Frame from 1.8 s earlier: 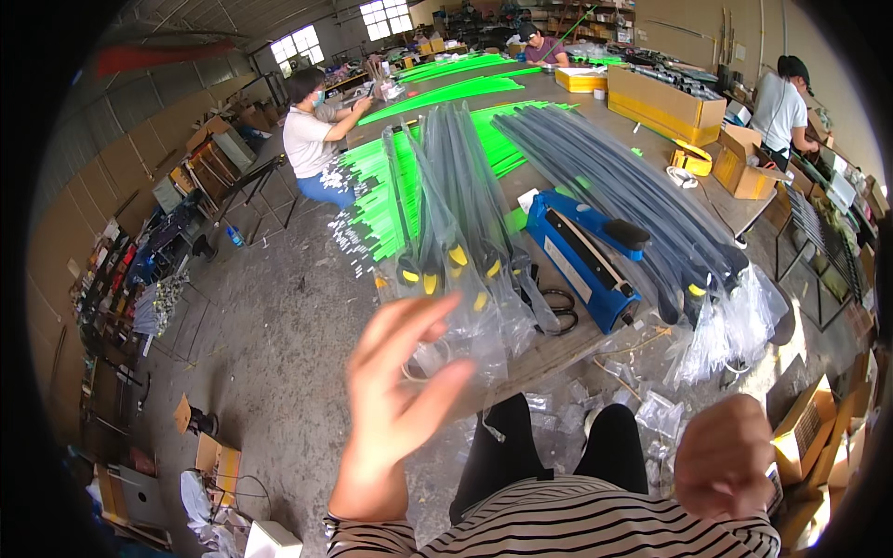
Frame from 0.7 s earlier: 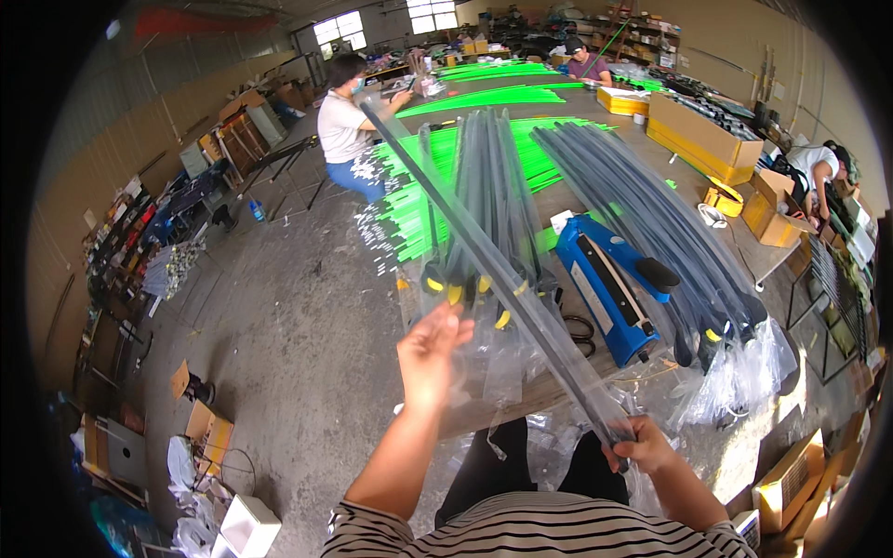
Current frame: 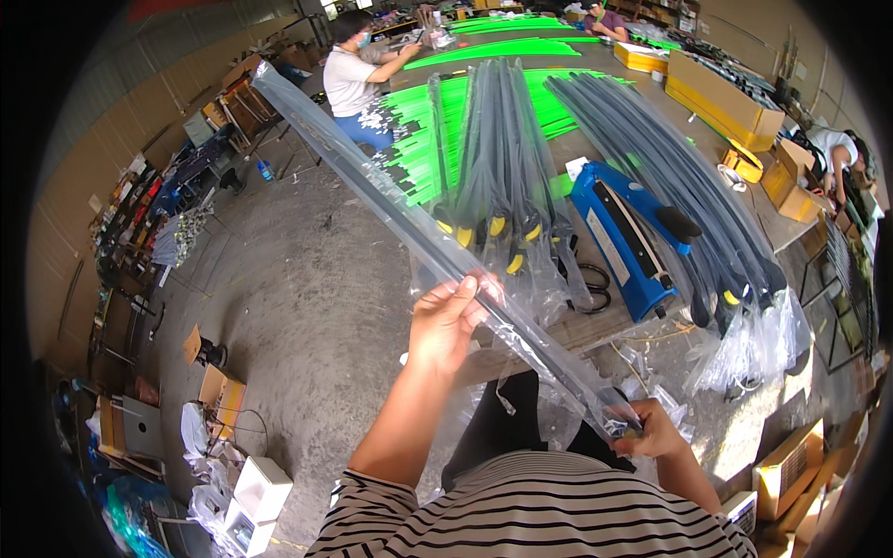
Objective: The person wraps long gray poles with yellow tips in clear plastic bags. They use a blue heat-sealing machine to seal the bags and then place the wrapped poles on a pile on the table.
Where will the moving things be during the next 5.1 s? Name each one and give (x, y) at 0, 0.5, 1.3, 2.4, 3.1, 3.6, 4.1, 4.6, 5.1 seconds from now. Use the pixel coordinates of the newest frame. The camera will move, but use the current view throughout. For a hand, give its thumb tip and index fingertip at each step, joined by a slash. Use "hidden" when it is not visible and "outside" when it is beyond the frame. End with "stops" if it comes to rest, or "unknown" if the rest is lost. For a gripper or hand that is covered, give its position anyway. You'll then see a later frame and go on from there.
bagged gray pole with yellow tip: (430, 251) (452, 274) (426, 306) (423, 311) (467, 264) (483, 268) (483, 276) (494, 277) (486, 279)
left hand: (471, 280)/(479, 277) (525, 332)/(528, 323) (382, 302)/(391, 306) (401, 306)/(406, 303) (500, 258)/(500, 258) (512, 263)/(509, 262) (514, 273)/(515, 272) (520, 271)/(520, 270) (522, 270)/(523, 268)
right hand: (615, 448)/(603, 420) (598, 429)/(585, 399) (703, 323)/(689, 329) (691, 300)/(683, 322) (691, 223)/(694, 238) (639, 277)/(663, 231) (628, 282)/(647, 239) (650, 283)/(674, 249) (699, 278)/(694, 249)

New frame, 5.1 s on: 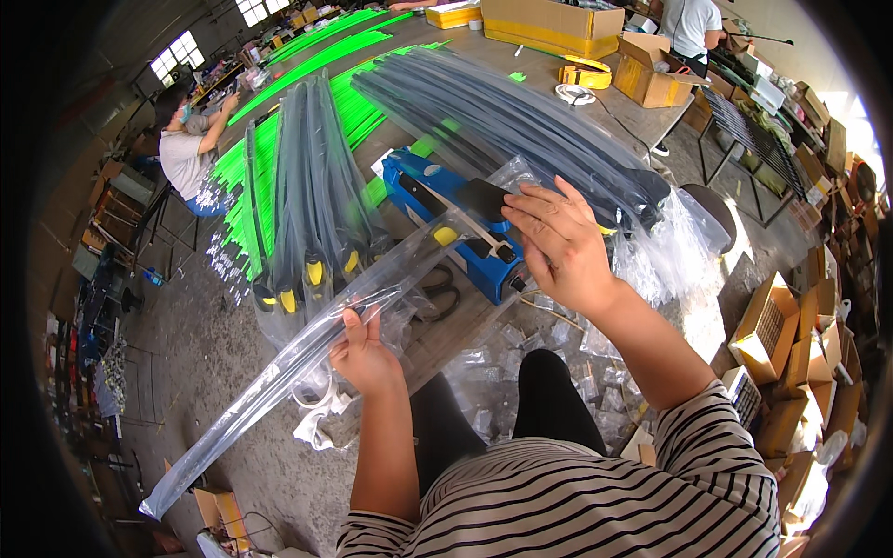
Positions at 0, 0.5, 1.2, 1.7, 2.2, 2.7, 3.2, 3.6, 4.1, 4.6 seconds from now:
bagged gray pole with yellow tip: (325, 332) (324, 332) (329, 334) (307, 344) (269, 351) (526, 94) (521, 103) stops
bagged gray pole with yellow tip: (254, 202) (254, 202) (254, 202) (254, 202) (254, 202) (254, 202) (250, 210) (292, 229) (315, 257) (268, 317)
left hand: (347, 312)/(351, 307) (345, 313)/(347, 307) (345, 313)/(348, 309) (324, 338)/(327, 330) (349, 396)/(345, 370) (309, 372)/(296, 368) (275, 298)/(258, 288) (365, 338)/(343, 304) (291, 329)/(302, 314) (291, 334)/(294, 327)
right hand: (538, 238)/(513, 211) (536, 248)/(518, 244) (536, 245)/(522, 249) (565, 303)/(542, 287) (511, 381)/(461, 359) (635, 167)/(627, 145) (425, 324)/(405, 303) (346, 284)/(350, 290) (545, 382)/(516, 367) (552, 400)/(529, 366)

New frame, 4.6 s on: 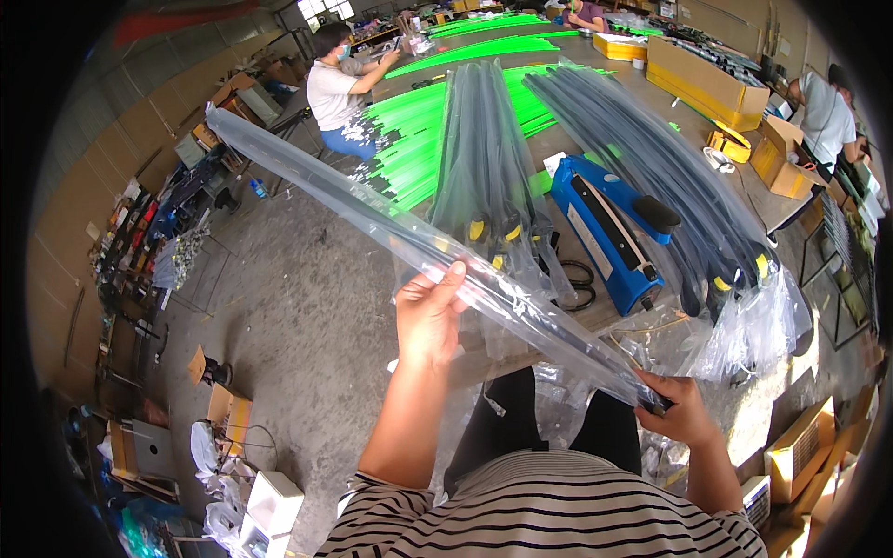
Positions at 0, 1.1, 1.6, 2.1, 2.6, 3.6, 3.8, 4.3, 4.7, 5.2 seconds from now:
bagged gray pole with yellow tip: (419, 248) (410, 308) (397, 307) (402, 309) (397, 314) (430, 302) (436, 297) (445, 283) (454, 281) (451, 277)
left hand: (456, 266)/(460, 261) (440, 306)/(437, 294) (396, 304)/(398, 296) (397, 307)/(401, 296) (411, 309)/(412, 296) (444, 295)/(440, 282) (451, 291)/(446, 277) (474, 271)/(476, 267) (488, 265)/(491, 263) (480, 266)/(483, 265)
right hand: (640, 413)/(636, 374) (673, 349)/(669, 338) (697, 329)/(680, 341) (685, 328)/(679, 329) (694, 318)/(685, 317) (676, 252)/(666, 268) (668, 252)/(665, 260) (674, 223)/(677, 236) (643, 270)/(662, 242) (691, 227)/(694, 243)

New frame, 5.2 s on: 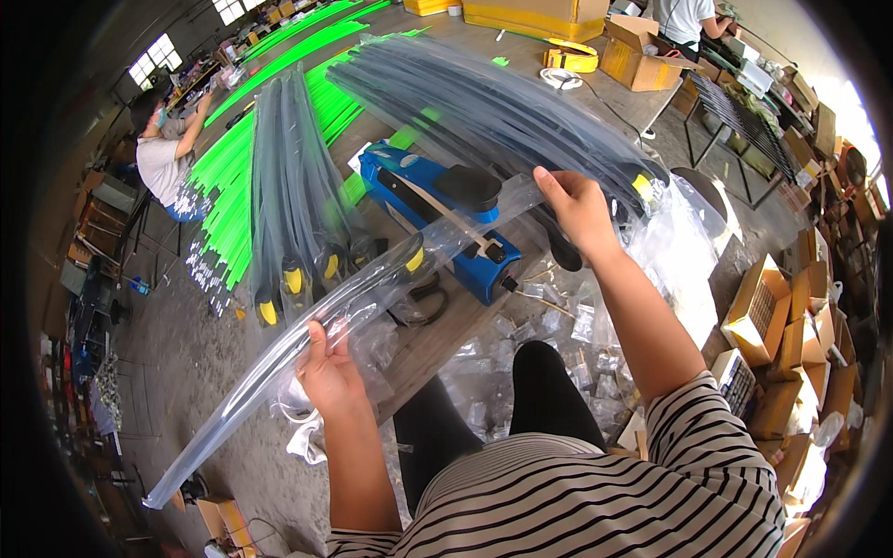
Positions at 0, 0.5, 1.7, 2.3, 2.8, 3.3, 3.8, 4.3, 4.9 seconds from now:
left hand: (310, 325)/(316, 319) (309, 327)/(314, 322) (306, 331)/(310, 324) (307, 331)/(311, 326) (316, 317)/(323, 314) (326, 316)/(330, 311) stops
right hand: (536, 174)/(547, 189) (521, 158)/(521, 167) (511, 169)/(515, 175) (506, 169)/(503, 178) (501, 164)/(498, 175) (507, 157)/(504, 163) (524, 216)/(496, 195) (526, 227)/(502, 211) (520, 238)/(506, 244)

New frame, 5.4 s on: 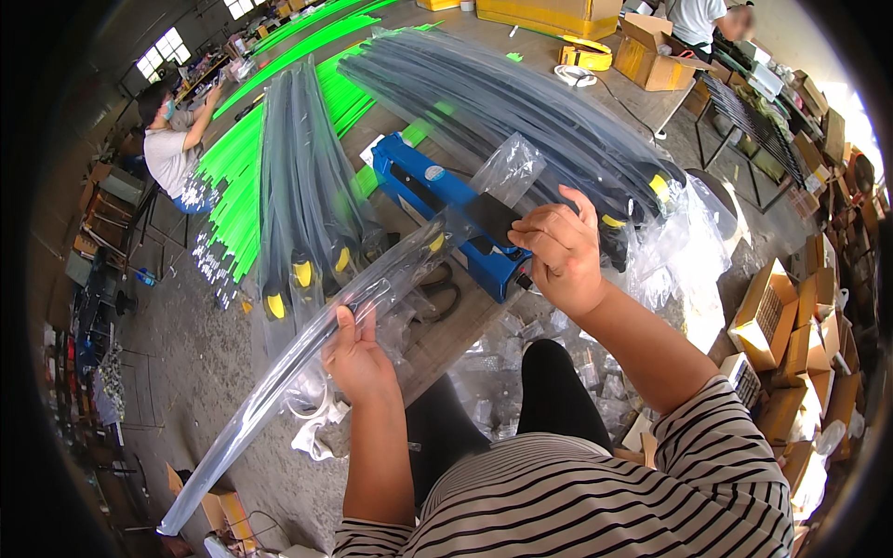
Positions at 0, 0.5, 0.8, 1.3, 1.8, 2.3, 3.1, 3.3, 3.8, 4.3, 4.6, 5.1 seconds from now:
bagged gray pole with yellow tip: (318, 333) (292, 344) (276, 393) (483, 67) (520, 74) stops
bagged gray pole with yellow tip: hidden hidden hidden hidden hidden (268, 203) (318, 212) (292, 312) (324, 351) (327, 365) (310, 371) (294, 392)
left hand: (338, 309)/(342, 305) (313, 343)/(313, 334) (335, 400)/(336, 374) (391, 401)/(391, 378) (336, 319)/(314, 310) (315, 318)/(310, 328) (309, 328)/(327, 307) (292, 325)/(318, 317) (368, 351)/(370, 351) (367, 364)/(365, 350) (291, 380)/(291, 372) (261, 390)/(264, 405)
right hand: (538, 237)/(521, 238) (585, 286)/(566, 262) (491, 392)/(445, 363) (651, 147)/(648, 124) (574, 173)/(577, 141) (402, 323)/(405, 301) (573, 360)/(577, 332) (619, 358)/(616, 336) (603, 358)/(592, 344) (527, 367)/(519, 349) (617, 309)/(633, 279) (622, 281)/(602, 290)

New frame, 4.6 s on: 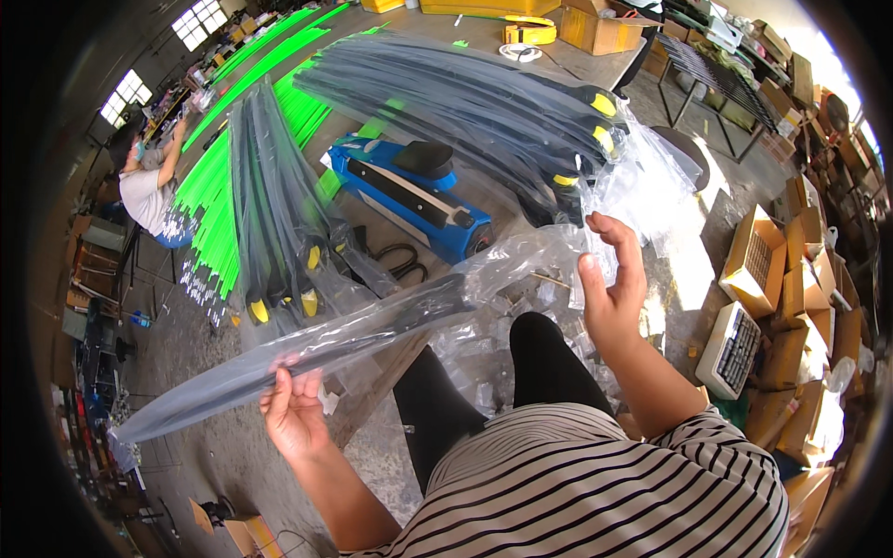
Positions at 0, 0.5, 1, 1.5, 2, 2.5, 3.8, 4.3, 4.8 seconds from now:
bagged gray pole with yellow tip: (296, 363) (277, 378) (273, 378) (270, 385) (277, 371) (291, 348) (303, 345) stops
left hand: (279, 374)/(278, 366) (254, 389)/(258, 402) (251, 392)/(251, 397) (251, 395)/(252, 378) (264, 381)/(267, 368) (289, 348)/(294, 344) (309, 333)/(313, 329) stops
right hand: (574, 258)/(586, 228) (579, 233)/(563, 246) (568, 236)/(560, 242) (561, 241)/(552, 244) (527, 193)/(518, 200) (464, 143)/(463, 156) (465, 158)/(466, 162) (487, 151)/(459, 132) (491, 192)/(472, 189)

